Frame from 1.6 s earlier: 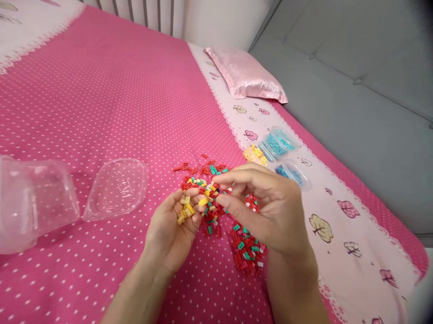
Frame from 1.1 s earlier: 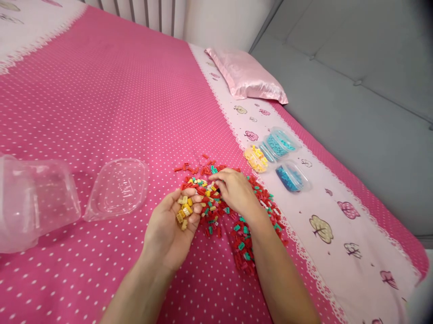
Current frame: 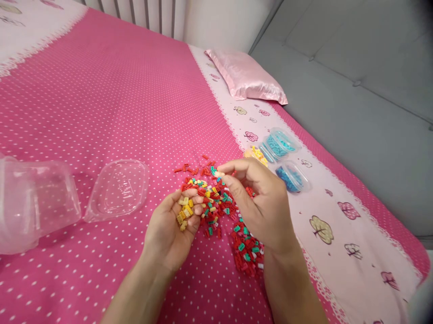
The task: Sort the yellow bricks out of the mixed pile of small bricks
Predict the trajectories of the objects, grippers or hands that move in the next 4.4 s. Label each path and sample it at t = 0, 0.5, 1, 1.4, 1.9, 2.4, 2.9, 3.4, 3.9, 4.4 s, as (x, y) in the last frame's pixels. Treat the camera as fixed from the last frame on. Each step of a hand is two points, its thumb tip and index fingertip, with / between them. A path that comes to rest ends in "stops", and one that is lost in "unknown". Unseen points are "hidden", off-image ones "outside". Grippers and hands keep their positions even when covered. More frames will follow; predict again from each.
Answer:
small whitish brick: hidden hidden hidden hidden hidden (223, 172) (192, 210) hidden hidden hidden
right hand: (229, 176)/(219, 172) (226, 176)/(214, 170) (217, 189)/(213, 190) (213, 187)/(206, 182) (213, 190)/(208, 189) (229, 174)/(223, 172) (227, 184)/(219, 183) (226, 199)/(213, 194) (225, 195)/(218, 196) (224, 197)/(211, 195)

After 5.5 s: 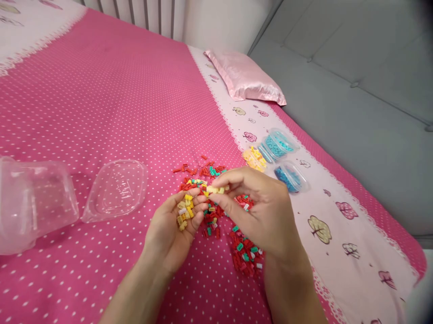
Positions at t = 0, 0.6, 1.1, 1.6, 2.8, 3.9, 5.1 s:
small yellow brick: hidden (217, 204) (218, 205) (221, 184) hidden hidden hidden
left hand: (186, 197)/(198, 191) (184, 197)/(190, 194) stops
right hand: (216, 193)/(211, 189) (229, 196)/(222, 195) (227, 206)/(222, 206) (224, 188)/(221, 186) (224, 209)/(210, 211) (224, 190)/(222, 189) unknown

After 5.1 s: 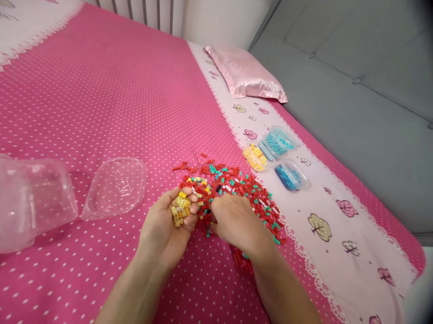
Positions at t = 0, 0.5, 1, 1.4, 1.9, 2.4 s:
handful of yellow bricks: (180, 209) (179, 208) (180, 208) (187, 207) (169, 204) (176, 205)
small pale yellow brick: hidden (219, 213) (219, 199) hidden hidden hidden
left hand: (183, 194)/(188, 192) (181, 194)/(187, 190) (183, 196)/(189, 192) (189, 193)/(198, 186) (161, 190)/(172, 176) (183, 200)/(190, 180)

